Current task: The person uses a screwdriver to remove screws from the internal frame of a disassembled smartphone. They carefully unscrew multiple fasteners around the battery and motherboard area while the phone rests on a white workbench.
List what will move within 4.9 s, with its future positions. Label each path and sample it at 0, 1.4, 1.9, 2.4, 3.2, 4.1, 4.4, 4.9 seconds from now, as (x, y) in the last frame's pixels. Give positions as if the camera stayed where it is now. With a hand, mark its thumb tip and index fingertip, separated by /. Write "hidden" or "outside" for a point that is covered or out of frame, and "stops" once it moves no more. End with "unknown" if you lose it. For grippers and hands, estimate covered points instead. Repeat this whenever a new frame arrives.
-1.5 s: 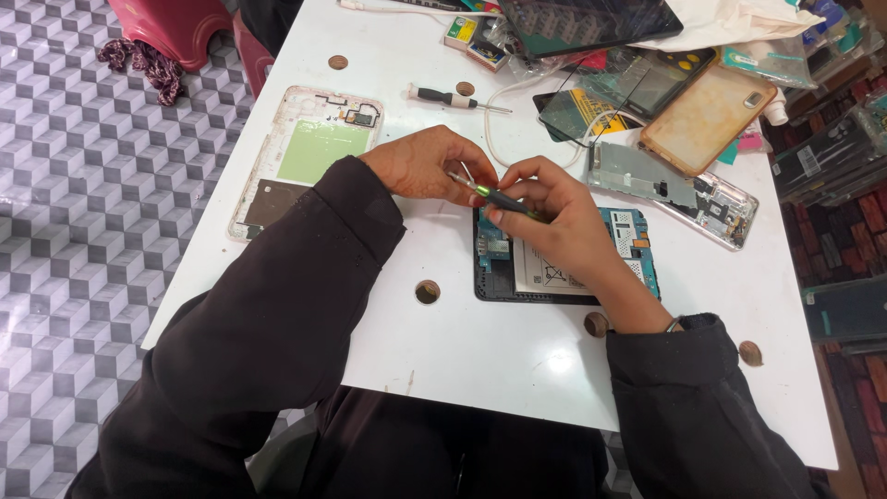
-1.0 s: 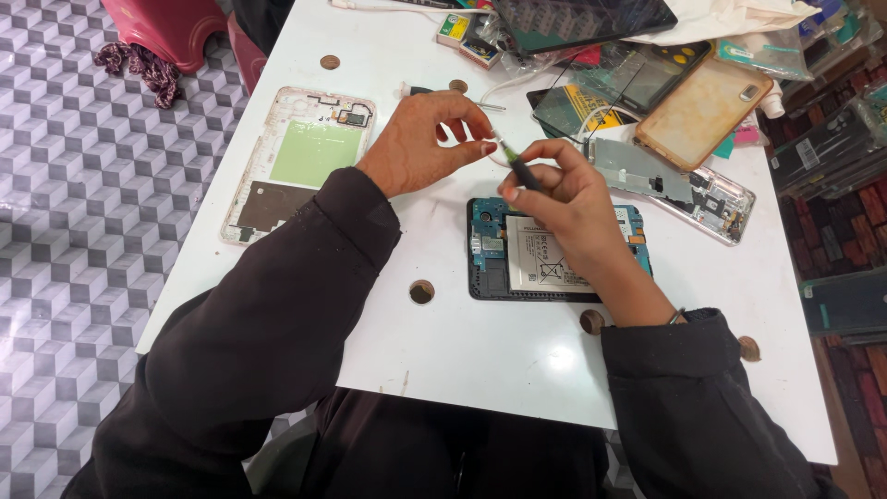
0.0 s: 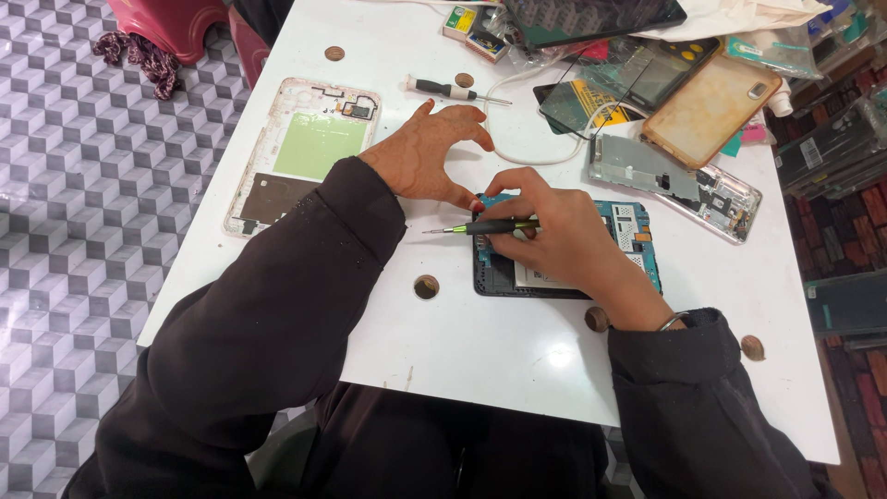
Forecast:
green and black screwdriver: (488, 226) (484, 226) (486, 214) (483, 217) (494, 212) (494, 205) (525, 189) (531, 187)
left hand: (478, 214)/(489, 150) (475, 216)/(484, 153) (465, 204)/(484, 153) (469, 212)/(481, 155) (466, 205)/(483, 154) (408, 67)/(401, 36) (348, 74)/(347, 49) (379, 42)/(394, 20)
right hand: (490, 239)/(497, 192) (481, 238)/(490, 194) (484, 227)/(509, 191) (480, 230)/(506, 189) (496, 223)/(507, 193) (512, 216)/(510, 200) (526, 188)/(527, 183) (518, 196)/(513, 161)

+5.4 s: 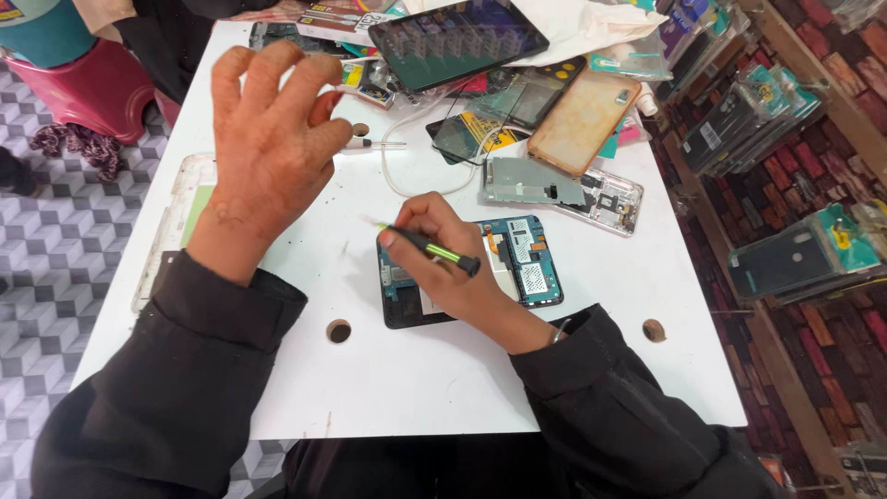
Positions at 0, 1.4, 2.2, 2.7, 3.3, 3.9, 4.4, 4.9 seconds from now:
green and black screwdriver: (424, 245) (632, 181) (644, 175) (597, 187) (567, 193) (418, 241) (405, 224) (400, 229)
silver phone chassis: (585, 193) (585, 193) (584, 247) (573, 254) stops
grey metal shield plate: (534, 182) (534, 182) (537, 202) (543, 184) (533, 179) (536, 187) stops
left hand: (325, 111)/(329, 131) (378, 224)/(375, 238) (363, 227)/(378, 240) (362, 229)/(386, 234) (388, 279)/(393, 236) (387, 257)/(392, 234) (389, 259)/(401, 237) (388, 260)/(404, 237)
right hand: (384, 236)/(397, 226) (601, 158)/(618, 167) (599, 156)/(614, 167) (557, 192)/(579, 172) (532, 197)/(545, 176) (382, 249)/(374, 233) (391, 245)/(428, 170) (387, 251)/(418, 180)

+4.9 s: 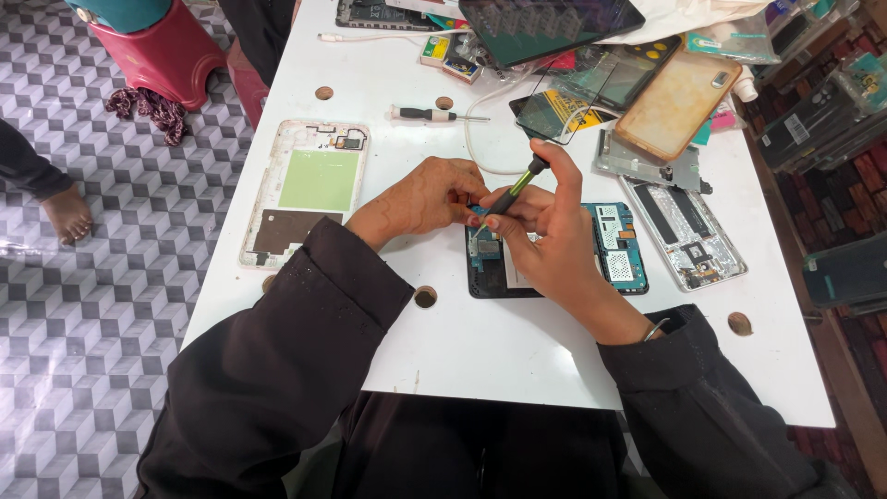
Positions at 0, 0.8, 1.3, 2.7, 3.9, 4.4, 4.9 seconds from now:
green and black screwdriver: (510, 194) (498, 196) (497, 193) (495, 198) (489, 193) (491, 204) (497, 198)
left hand: (476, 227)/(494, 205) (472, 223)/(490, 204) (469, 224)/(486, 198) (469, 237)/(474, 209) stops
right hand: (491, 216)/(537, 145) (491, 219)/(510, 154) (496, 217)/(517, 167) (482, 212)/(508, 173) (476, 218)/(509, 177) (473, 232)/(504, 195) (481, 225)/(515, 188)

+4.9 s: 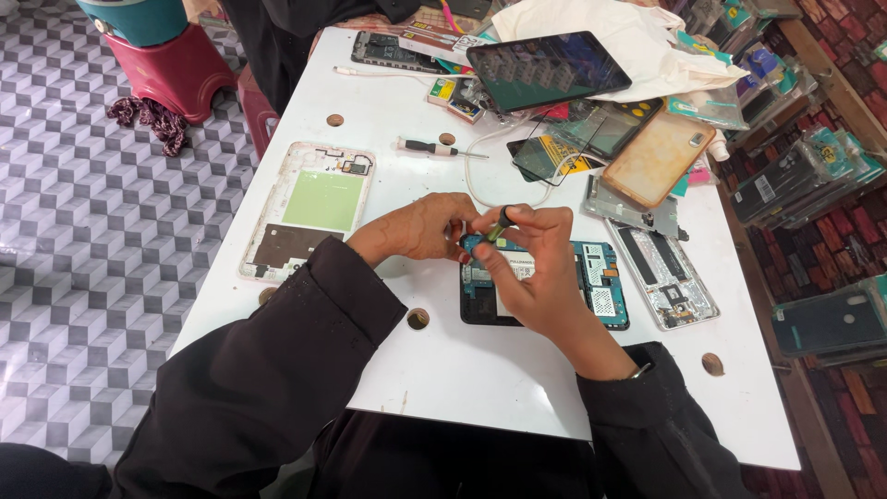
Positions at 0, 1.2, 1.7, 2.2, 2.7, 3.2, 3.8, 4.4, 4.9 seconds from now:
green and black screwdriver: (496, 230) (502, 231) (557, 199) (489, 126) (468, 134) (431, 167) (439, 158) (529, 193) (496, 245)
right hand: (480, 254)/(514, 222) (486, 240)/(528, 214) (567, 185)/(570, 183) (477, 125)/(506, 113) (465, 133)/(490, 87) (420, 196)/(416, 146) (432, 175)/(427, 147) (511, 213)/(518, 175) (487, 264)/(493, 234)

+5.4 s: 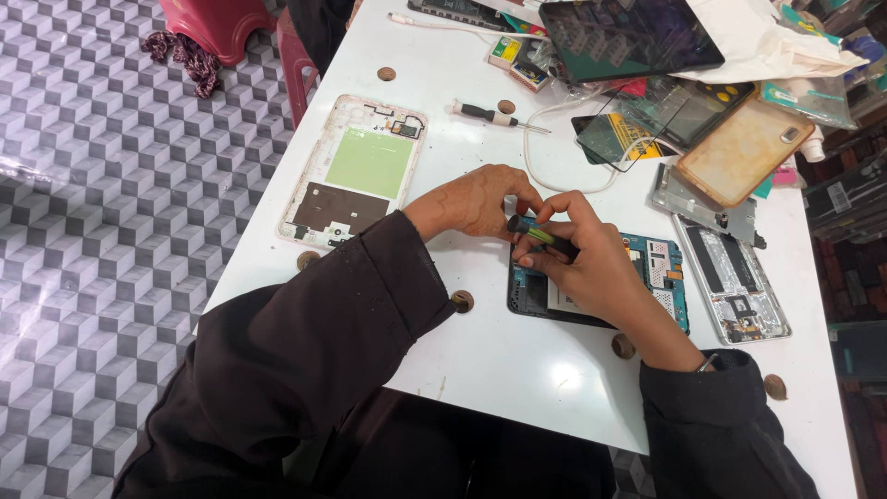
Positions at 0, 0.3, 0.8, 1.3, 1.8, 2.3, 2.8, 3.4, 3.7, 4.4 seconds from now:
green and black screwdriver: (549, 240) (546, 242) (550, 240) (545, 237) (549, 231) (582, 207) (571, 215) (562, 221) (546, 230) (553, 234)
right hand: (524, 257)/(542, 224) (520, 263)/(540, 225) (524, 260)/(540, 226) (515, 261)/(536, 221) (527, 250)/(539, 212) (564, 220)/(621, 143) (548, 235)/(597, 165) (544, 244)/(582, 176) (531, 252)/(567, 200) (527, 262)/(579, 205)

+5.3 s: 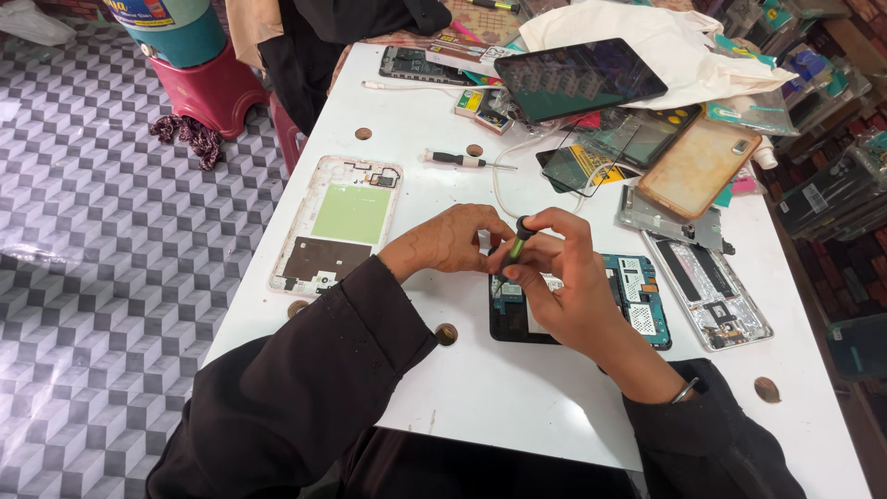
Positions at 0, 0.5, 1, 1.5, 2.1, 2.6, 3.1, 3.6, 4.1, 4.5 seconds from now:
left hand: (493, 275)/(511, 247) (494, 274)/(503, 247) (497, 274)/(502, 248) (491, 294)/(504, 253) stops
right hand: (510, 266)/(531, 223) (508, 276)/(529, 227) (516, 280)/(533, 224) (505, 276)/(530, 218) (516, 283)/(527, 226) (520, 280)/(529, 221) (518, 278)/(527, 220) (515, 276)/(527, 220) (504, 275)/(532, 213) (508, 272)/(527, 223)

